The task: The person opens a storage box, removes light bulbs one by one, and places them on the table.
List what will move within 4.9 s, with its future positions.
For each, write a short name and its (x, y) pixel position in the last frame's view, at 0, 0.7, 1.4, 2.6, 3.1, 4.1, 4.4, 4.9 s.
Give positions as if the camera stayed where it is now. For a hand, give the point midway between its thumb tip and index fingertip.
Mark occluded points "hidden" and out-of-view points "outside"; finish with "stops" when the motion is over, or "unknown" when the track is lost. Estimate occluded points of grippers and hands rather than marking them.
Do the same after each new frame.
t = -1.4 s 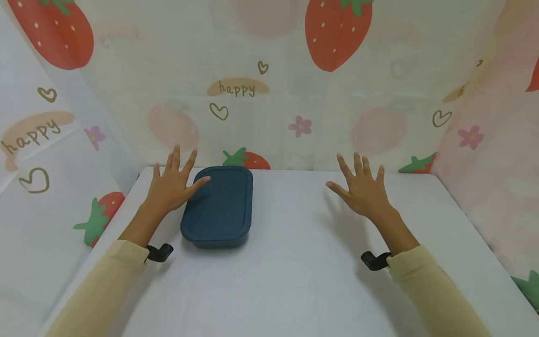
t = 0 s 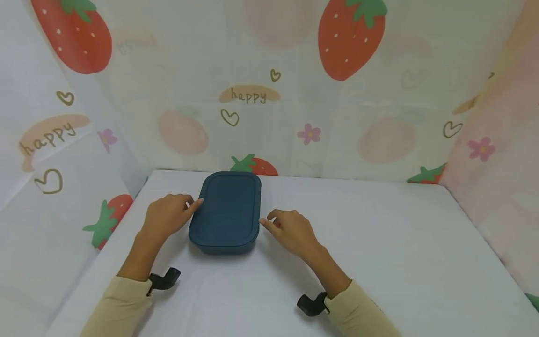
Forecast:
dark blue box lid: (227, 209) (226, 208) (226, 208) (250, 209) (269, 227) (298, 269) (297, 278) (293, 283)
left hand: (199, 202) (200, 209) (200, 210) (219, 215) (234, 233) (260, 271) (259, 279) (257, 283)
right hand: (261, 218) (255, 223) (254, 224) (280, 234) (300, 253) (329, 299) (327, 303) (324, 306)

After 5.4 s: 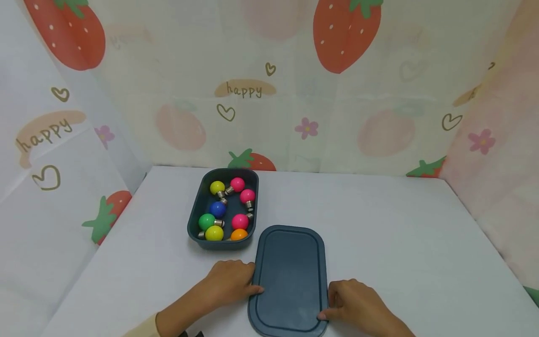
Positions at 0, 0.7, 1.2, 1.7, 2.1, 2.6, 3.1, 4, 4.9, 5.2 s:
green light bulb: (207, 222) (207, 222) (207, 222) (207, 222) (207, 222) (207, 222) (207, 222) (206, 221) (209, 218) (215, 212)
left hand: (254, 278) (244, 250) (216, 201) (205, 185) (204, 183) (204, 186) stops
right hand: (319, 302) (312, 270) (296, 239) (275, 212) (260, 205) (237, 200) (218, 209) (207, 216) (211, 215) (216, 210)

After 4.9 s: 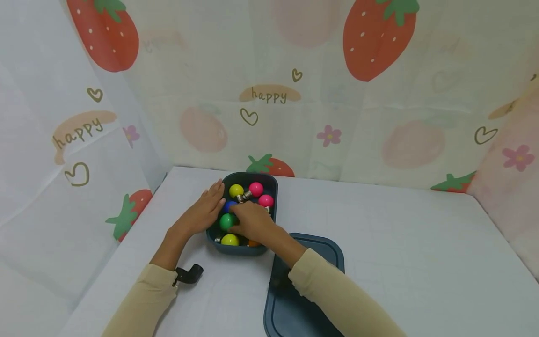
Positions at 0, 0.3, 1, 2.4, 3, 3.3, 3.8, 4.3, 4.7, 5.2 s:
green light bulb: (227, 222) (234, 216) (255, 206) (290, 193) (303, 196) (305, 199) stops
right hand: (229, 218) (234, 214) (254, 206) (284, 193) (295, 196) (297, 198) (299, 199) (299, 200) (300, 199) (304, 194)

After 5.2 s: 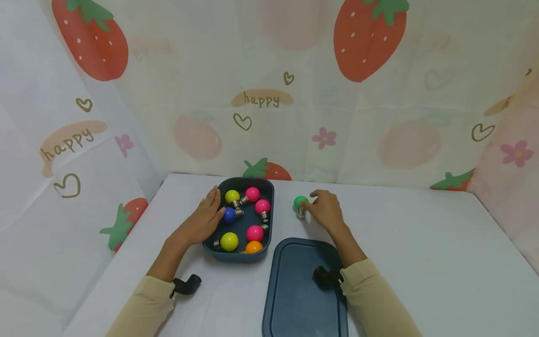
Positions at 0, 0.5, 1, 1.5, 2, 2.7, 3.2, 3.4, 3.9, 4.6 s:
green light bulb: (301, 204) (312, 214) stops
blue light bulb: (229, 214) (229, 214) (229, 214) (229, 214) (229, 214) (227, 215) (228, 213) (228, 213) (228, 211) (244, 193)
right hand: (300, 197) (296, 190) (278, 198) (251, 208) (235, 207) (226, 209) (226, 209) (227, 210) (229, 208) (244, 192)

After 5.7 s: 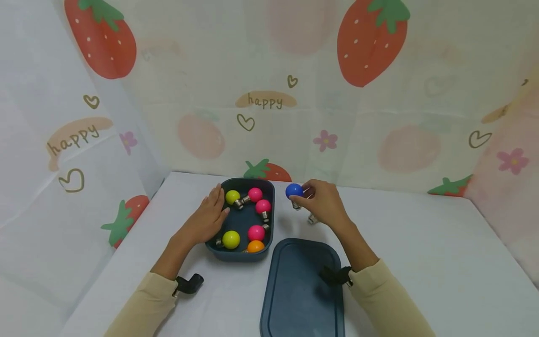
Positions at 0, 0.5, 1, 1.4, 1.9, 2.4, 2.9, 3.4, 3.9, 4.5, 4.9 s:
blue light bulb: (294, 193) (314, 197) (330, 196) (333, 201) (335, 206) (334, 210) (332, 212) stops
right hand: (291, 193) (310, 196) (323, 196) (328, 200) (329, 204) (328, 208) (327, 209) (325, 211) (328, 208) (328, 203) (326, 201)

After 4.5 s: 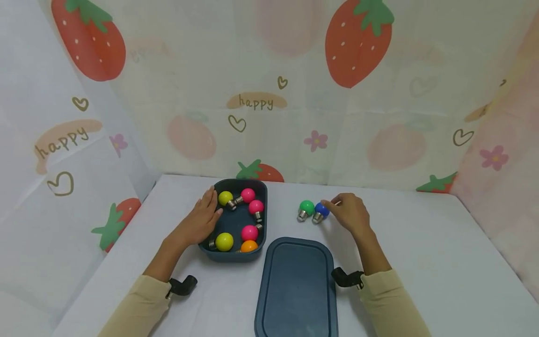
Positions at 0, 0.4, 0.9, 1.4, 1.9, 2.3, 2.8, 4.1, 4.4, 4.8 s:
yellow light bulb: (224, 242) (224, 242) (224, 242) (224, 242) (224, 242) (224, 242) (224, 242) (225, 235) (232, 232) (247, 227)
right hand: (320, 202) (317, 200) (300, 203) (278, 212) (258, 219) (239, 221) (227, 227) (223, 230) (229, 228) (244, 223)

